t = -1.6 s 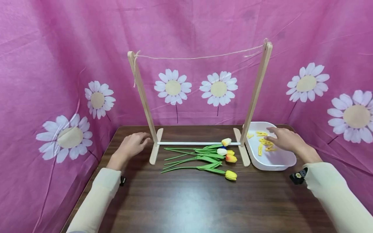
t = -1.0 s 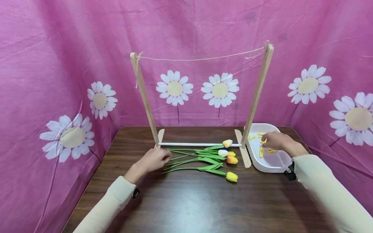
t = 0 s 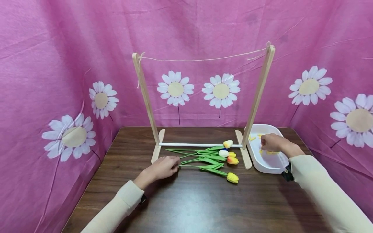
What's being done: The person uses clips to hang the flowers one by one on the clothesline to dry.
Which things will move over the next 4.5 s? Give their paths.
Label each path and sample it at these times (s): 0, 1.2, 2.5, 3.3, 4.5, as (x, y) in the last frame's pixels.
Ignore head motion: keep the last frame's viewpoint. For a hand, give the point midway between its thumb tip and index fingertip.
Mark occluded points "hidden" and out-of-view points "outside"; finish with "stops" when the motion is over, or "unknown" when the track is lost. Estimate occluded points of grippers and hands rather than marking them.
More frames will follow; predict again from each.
yellow tulip: (207, 169) (204, 156) (182, 131) (175, 121) (169, 97)
yellow clothespin: (262, 150) (262, 131) (264, 108) (271, 84) (185, 65)
left hand: (181, 168) (182, 144) (174, 116) (172, 99) (168, 70)
right hand: (269, 149) (267, 134) (271, 108) (277, 82) (190, 58)

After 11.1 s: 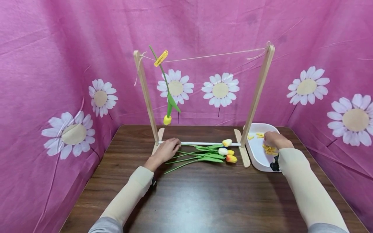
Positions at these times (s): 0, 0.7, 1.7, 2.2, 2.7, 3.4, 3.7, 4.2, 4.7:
white tulip: (199, 152) (201, 146) (204, 135) (191, 130) (191, 124) (191, 114) (191, 110) (188, 102) (184, 92)
yellow clothespin: hidden hidden (267, 130) (266, 125) (263, 110) (272, 91) (279, 83) (250, 80) (221, 75)
left hand: (184, 147) (179, 143) (186, 133) (187, 121) (188, 110) (194, 103) (194, 97) (193, 91) (189, 82)
right hand: (272, 145) (271, 140) (273, 132) (272, 126) (269, 109) (281, 86) (288, 77) (259, 75) (226, 68)

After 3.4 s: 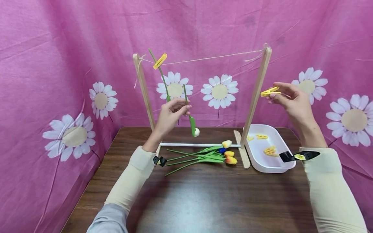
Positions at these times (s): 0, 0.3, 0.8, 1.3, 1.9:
white tulip: (189, 115) (189, 111) (187, 104) (183, 94) hidden
yellow clothespin: (270, 92) (276, 84) (247, 82) (219, 77) hidden
left hand: (193, 104) (193, 98) (191, 92) (187, 84) unknown
right hand: (279, 87) (285, 78) (257, 77) (224, 70) unknown

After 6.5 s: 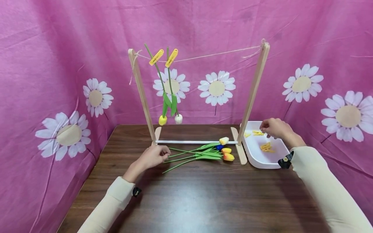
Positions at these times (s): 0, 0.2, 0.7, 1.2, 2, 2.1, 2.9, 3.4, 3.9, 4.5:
orange-red tulip: (198, 157) (198, 157) (198, 157) (198, 155) (200, 149) (200, 148) (202, 143) (199, 134) (199, 132) (198, 126)
yellow clothespin: (266, 146) (266, 146) (266, 146) (263, 147) (263, 134) (263, 132) (263, 126) (260, 123) (257, 123) (254, 116)
left hand: (172, 156) (175, 164) (175, 170) (172, 163) (177, 147) (177, 145) (189, 131) (191, 118) (190, 112) (193, 105)
right hand: (267, 130) (269, 136) (272, 144) (272, 147) (268, 136) (268, 135) (266, 129) (264, 123) (260, 123) (258, 116)

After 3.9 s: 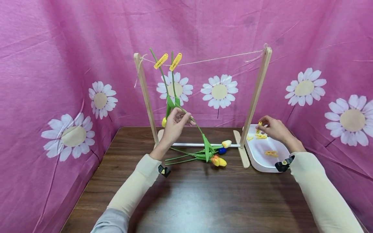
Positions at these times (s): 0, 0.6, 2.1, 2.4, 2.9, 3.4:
orange-red tulip: (202, 134) (201, 128) (200, 106) (198, 99) (195, 94) hidden
yellow clothespin: (259, 126) (257, 119) (245, 93) (232, 85) (218, 70) hidden
left hand: (193, 114) (196, 108) (205, 83) (204, 77) (201, 69) unknown
right hand: (263, 125) (261, 119) (248, 92) (236, 83) (222, 63) unknown

